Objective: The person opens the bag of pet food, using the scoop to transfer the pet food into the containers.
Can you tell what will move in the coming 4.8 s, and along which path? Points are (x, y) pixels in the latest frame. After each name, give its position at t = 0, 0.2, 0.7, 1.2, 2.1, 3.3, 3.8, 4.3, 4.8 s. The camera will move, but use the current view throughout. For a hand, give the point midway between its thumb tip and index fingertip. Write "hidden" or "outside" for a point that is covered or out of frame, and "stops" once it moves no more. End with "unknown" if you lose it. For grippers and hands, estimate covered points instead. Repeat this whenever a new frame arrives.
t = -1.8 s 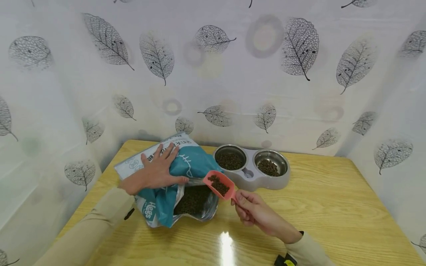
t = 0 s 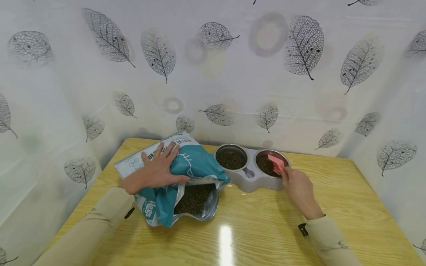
pink plastic scoop: (278, 164) (283, 162) (261, 167) (230, 191) (211, 203) (211, 201) (219, 190) (252, 169) (279, 164)
right hand: (284, 174) (289, 174) (270, 178) (247, 202) (220, 210) (226, 211) (234, 203) (262, 182) (287, 172)

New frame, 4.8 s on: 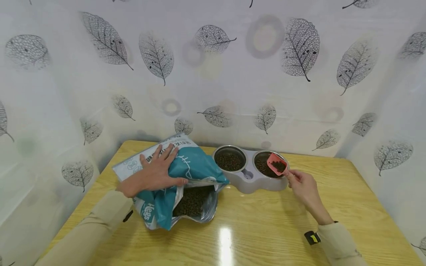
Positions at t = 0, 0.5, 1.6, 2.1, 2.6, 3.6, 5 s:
pink plastic scoop: (278, 165) (285, 159) (228, 202) (214, 210) (207, 209) (208, 208) (276, 162)
right hand: (285, 172) (290, 170) (247, 209) (228, 217) (217, 214) (220, 217) (282, 170)

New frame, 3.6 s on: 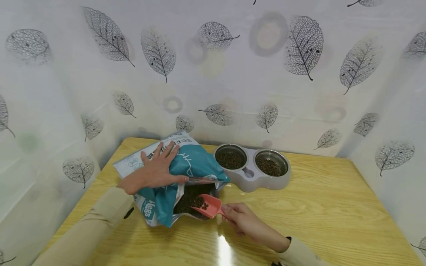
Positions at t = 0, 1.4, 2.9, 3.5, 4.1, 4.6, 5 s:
pink plastic scoop: (209, 206) (277, 161) (236, 191) (214, 205) (206, 208) stops
right hand: (221, 215) (284, 169) (253, 199) (227, 213) (214, 214) (210, 215) (216, 215)

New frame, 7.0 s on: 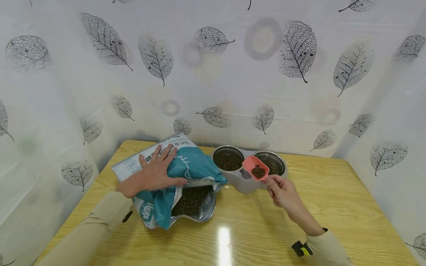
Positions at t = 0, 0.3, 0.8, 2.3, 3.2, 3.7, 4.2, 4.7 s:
pink plastic scoop: (257, 168) (267, 167) (279, 165) (250, 178) (212, 207) (206, 208) (200, 209) (205, 205)
right hand: (265, 181) (274, 177) (284, 175) (262, 187) (225, 214) (213, 214) (209, 216) (217, 215)

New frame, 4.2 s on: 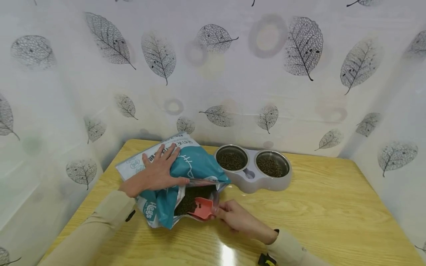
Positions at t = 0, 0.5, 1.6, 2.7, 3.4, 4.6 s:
pink plastic scoop: (203, 208) (208, 205) (215, 195) (278, 160) (287, 161) (250, 178)
right hand: (212, 216) (220, 215) (232, 207) (286, 168) (293, 172) (265, 189)

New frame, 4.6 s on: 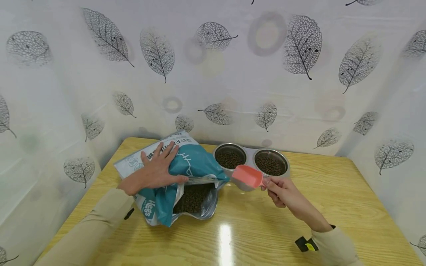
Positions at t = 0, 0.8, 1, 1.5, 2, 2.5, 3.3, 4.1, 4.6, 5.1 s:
pink plastic scoop: (249, 177) (216, 206) (212, 207) (204, 205) (200, 206) (201, 206) (216, 188) (264, 162) (281, 162) (279, 162)
right hand: (263, 187) (228, 211) (221, 212) (212, 210) (210, 213) (212, 213) (233, 201) (271, 173) (286, 168) (284, 174)

